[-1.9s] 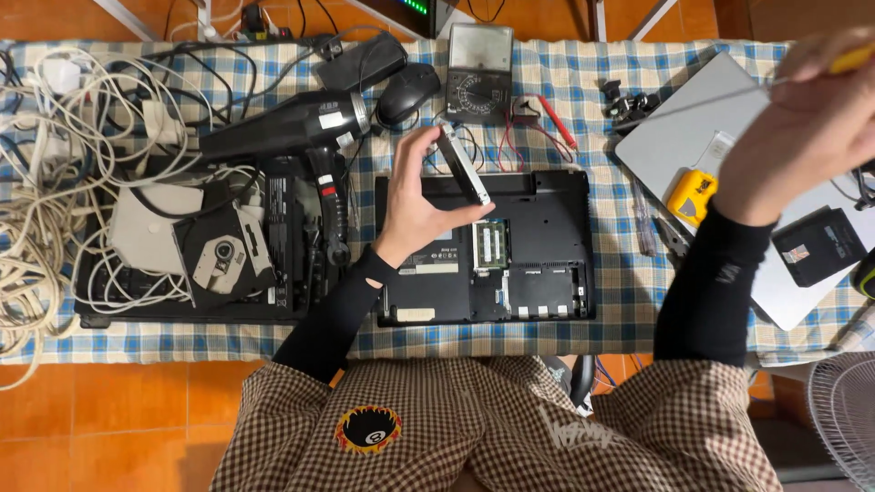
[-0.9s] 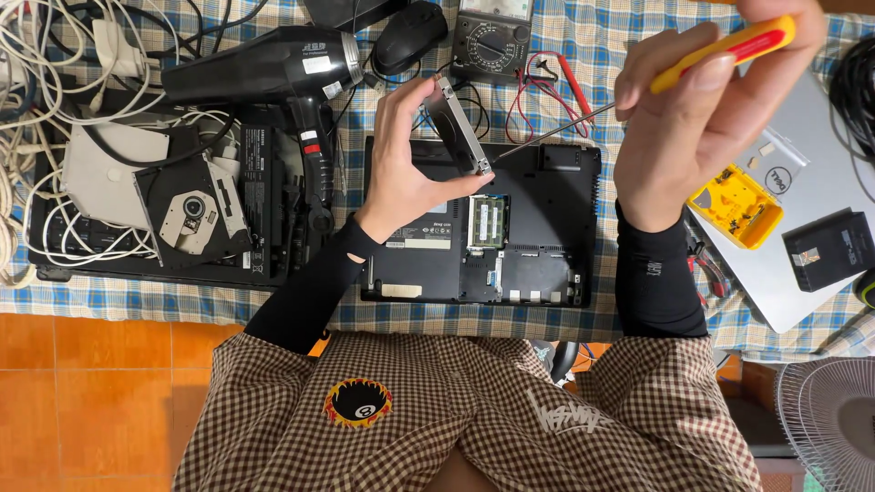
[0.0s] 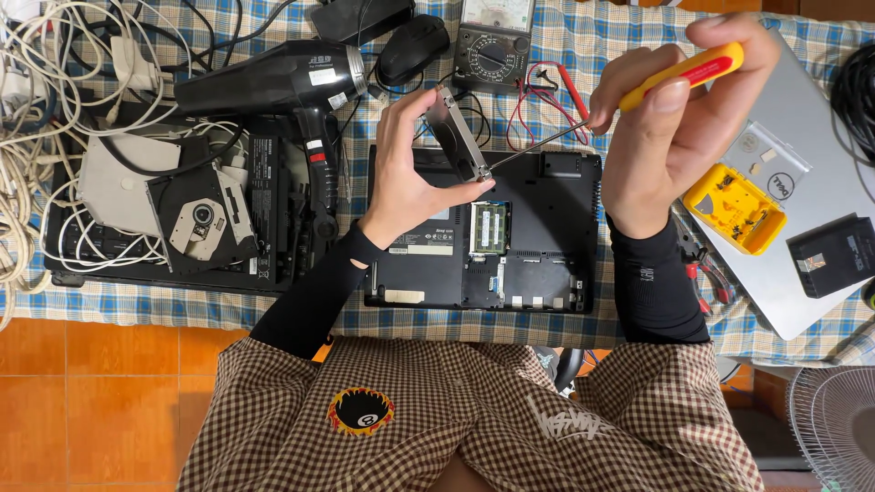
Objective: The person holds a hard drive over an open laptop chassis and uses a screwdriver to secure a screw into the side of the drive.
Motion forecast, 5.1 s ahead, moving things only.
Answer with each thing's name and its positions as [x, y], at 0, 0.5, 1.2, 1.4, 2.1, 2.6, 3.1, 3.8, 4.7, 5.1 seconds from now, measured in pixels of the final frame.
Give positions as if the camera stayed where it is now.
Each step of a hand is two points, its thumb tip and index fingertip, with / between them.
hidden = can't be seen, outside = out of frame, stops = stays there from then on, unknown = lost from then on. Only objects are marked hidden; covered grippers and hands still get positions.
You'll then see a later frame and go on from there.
yellow and red screwdriver: [625, 105] [592, 129] [584, 125] [580, 124] [572, 147] [573, 139] [577, 143] [576, 146] stops
right hand: [672, 89]/[689, 50] [595, 126]/[670, 74] [590, 133]/[622, 87] [596, 121]/[618, 78] [564, 147]/[598, 109] [590, 148]/[608, 90] [595, 145]/[608, 98] [588, 154]/[599, 104] [583, 151]/[594, 111] [585, 153]/[590, 111]

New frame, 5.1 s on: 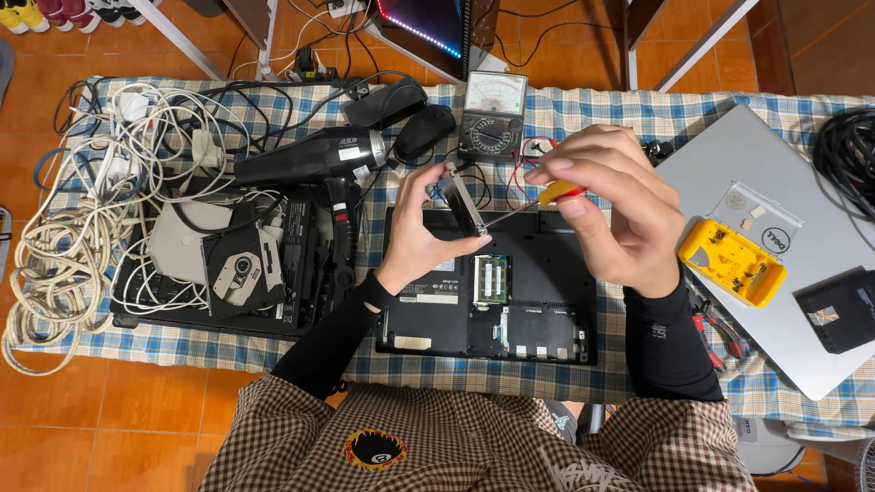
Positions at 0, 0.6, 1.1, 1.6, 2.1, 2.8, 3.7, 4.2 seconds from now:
right hand: [555, 201]/[553, 169] [541, 209]/[548, 178] [539, 215]/[546, 184] [537, 214]/[545, 179] [539, 214]/[544, 171] [535, 212]/[547, 177] [545, 209]/[551, 170] [545, 209]/[555, 174]

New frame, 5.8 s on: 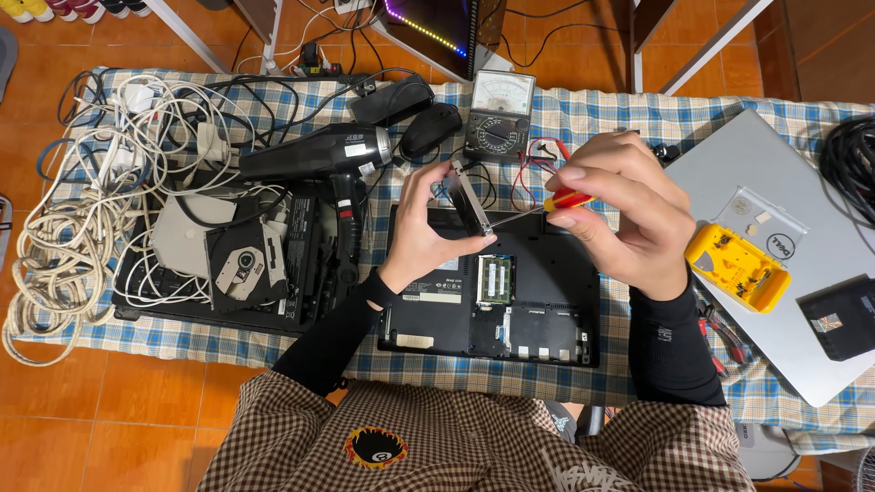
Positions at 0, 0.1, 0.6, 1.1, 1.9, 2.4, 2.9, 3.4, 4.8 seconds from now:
yellow and red screwdriver: [550, 204] [549, 204] [550, 204] [551, 207] [552, 208] [552, 207] [554, 204] [556, 202] [583, 195]
right hand: [548, 214]/[563, 171] [552, 214]/[566, 170] [552, 214]/[564, 174] [549, 216]/[565, 185] [548, 219]/[567, 181] [549, 219]/[568, 178] [553, 219]/[573, 166] [554, 218]/[580, 164] [547, 219]/[578, 148]

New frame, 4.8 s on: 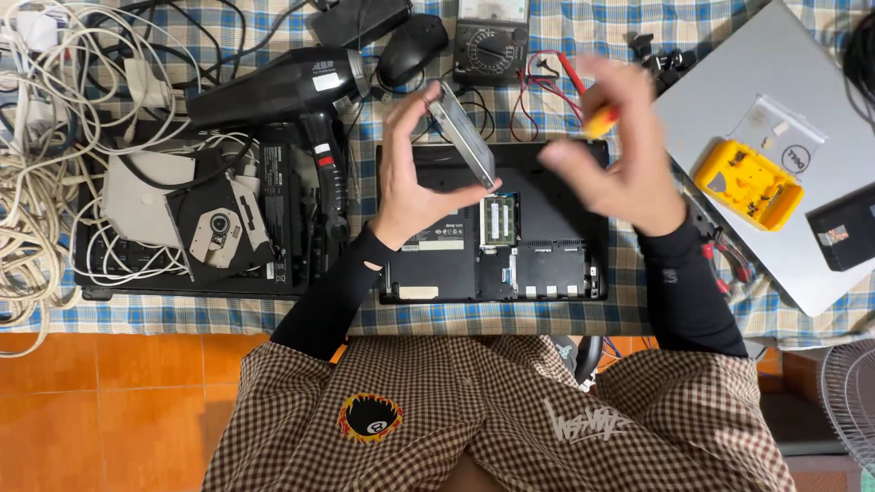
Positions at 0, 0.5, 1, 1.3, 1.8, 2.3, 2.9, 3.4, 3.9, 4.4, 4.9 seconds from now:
hard drive in metal bracket: [463, 137] [503, 193] [505, 200] [505, 205] [503, 195] [501, 206] [500, 165] [495, 182] [498, 194] [500, 200] [503, 201]
yellow and red screwdriver: [597, 126] [541, 175] [535, 182] [536, 186] [532, 183] [527, 180] [528, 180] [540, 175] [527, 181] stops
left hand: [491, 183]/[427, 95] [497, 247]/[495, 137] [495, 256]/[500, 149] [493, 259]/[501, 152] [493, 253]/[495, 147] [483, 202]/[508, 167] [501, 222]/[489, 128] [495, 240]/[489, 117] [492, 251]/[500, 132] [490, 253]/[498, 143] [490, 255]/[502, 147]
right hand: [553, 156]/[594, 65] [505, 248]/[515, 135] [505, 248]/[515, 150] [505, 252]/[515, 150] [502, 256]/[513, 146] [500, 233]/[508, 155] [493, 212]/[512, 170] [502, 252]/[515, 129] [494, 250]/[502, 138] [494, 250]/[509, 145] [496, 252]/[514, 150]

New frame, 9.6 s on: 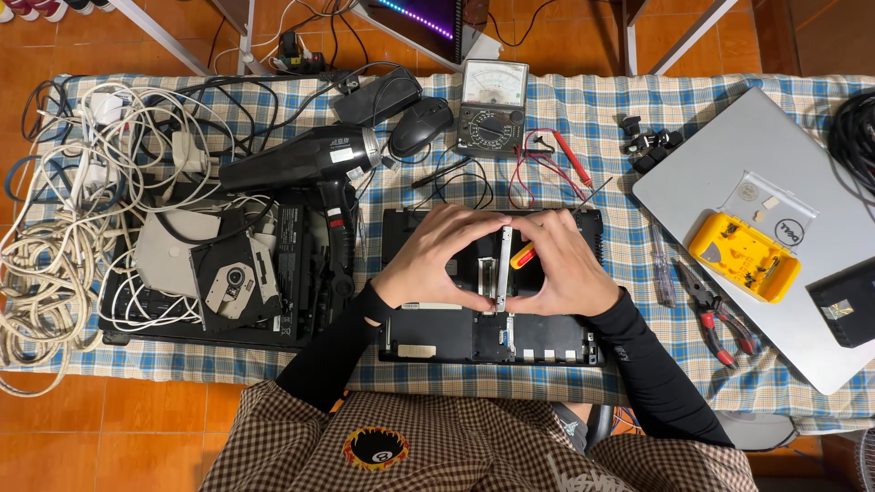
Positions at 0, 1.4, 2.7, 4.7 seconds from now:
hard drive in metal bracket: [503, 267] [495, 260] [490, 267] [472, 270]
left hand: [489, 311]/[501, 222] [489, 301]/[492, 217] [483, 306]/[482, 222] [479, 305]/[459, 225]

